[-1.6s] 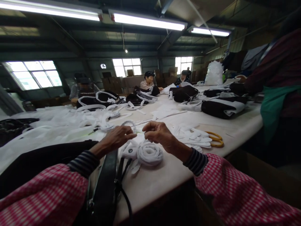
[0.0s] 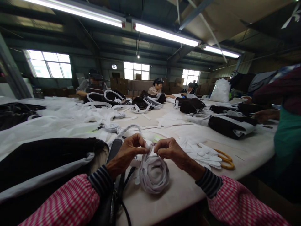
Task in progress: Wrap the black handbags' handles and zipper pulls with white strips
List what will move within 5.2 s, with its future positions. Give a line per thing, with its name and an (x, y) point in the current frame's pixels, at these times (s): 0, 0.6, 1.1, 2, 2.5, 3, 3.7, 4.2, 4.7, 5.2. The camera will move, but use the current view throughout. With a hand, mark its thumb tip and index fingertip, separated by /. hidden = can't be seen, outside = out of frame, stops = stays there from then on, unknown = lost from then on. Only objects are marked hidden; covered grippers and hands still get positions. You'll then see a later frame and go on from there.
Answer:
coiled white-wrapped strap with metal clasps: (154, 173) (155, 175) (154, 175) (154, 173) (153, 173) (150, 175) (126, 180) stops
left hand: (152, 151)/(141, 146) (151, 150)/(143, 146) (149, 153)/(148, 154) (147, 150)/(149, 145) (147, 150)/(147, 143) (113, 159)/(119, 154) (100, 169)/(102, 166) (95, 170)/(97, 169) (99, 168)/(100, 169) (103, 167)/(103, 167)
right hand: (160, 153)/(155, 152) (152, 139)/(152, 144) (149, 138)/(150, 143) (154, 158)/(154, 146) (147, 151)/(148, 146) (136, 151)/(140, 150) (106, 166)/(103, 168) (106, 166)/(102, 168) (106, 168)/(102, 171) (106, 169)/(101, 170)

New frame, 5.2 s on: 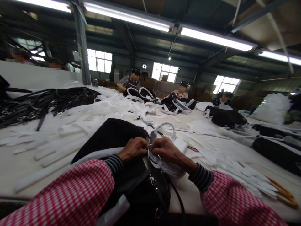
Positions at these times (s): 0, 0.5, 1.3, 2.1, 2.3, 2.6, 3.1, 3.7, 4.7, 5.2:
left hand: (147, 151)/(146, 151) (146, 147)/(146, 147) (142, 143)/(142, 141) (145, 146)/(146, 143) (142, 148)/(146, 147) (142, 149)/(143, 151) (144, 149)/(144, 151) (145, 142)/(140, 136) (149, 147)/(150, 143) (149, 136)/(147, 139)
right hand: (156, 152)/(153, 152) (156, 152)/(153, 151) (158, 151)/(155, 151) (154, 154)/(153, 155) (154, 154)/(155, 154) (153, 154)/(154, 154) (152, 153)/(149, 150) (159, 150)/(152, 152) (147, 140)/(148, 142) (149, 134)/(152, 139)

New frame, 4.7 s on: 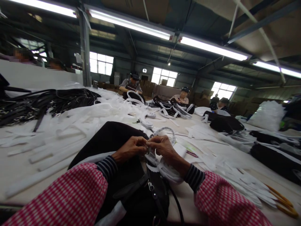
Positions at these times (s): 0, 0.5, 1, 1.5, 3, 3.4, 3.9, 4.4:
left hand: (149, 151)/(150, 147) (149, 140)/(147, 143) (150, 143)/(149, 147) (151, 145)/(149, 148) (149, 144)/(147, 149) (150, 145)/(149, 149) (149, 146)/(148, 151) (144, 144)/(144, 142)
right hand: (147, 144)/(148, 146) (150, 139)/(152, 143) (150, 140)/(149, 143) (150, 141)/(151, 145) (148, 142)/(149, 146) (148, 142)/(150, 146) (148, 143)/(150, 148) (157, 156)/(158, 147)

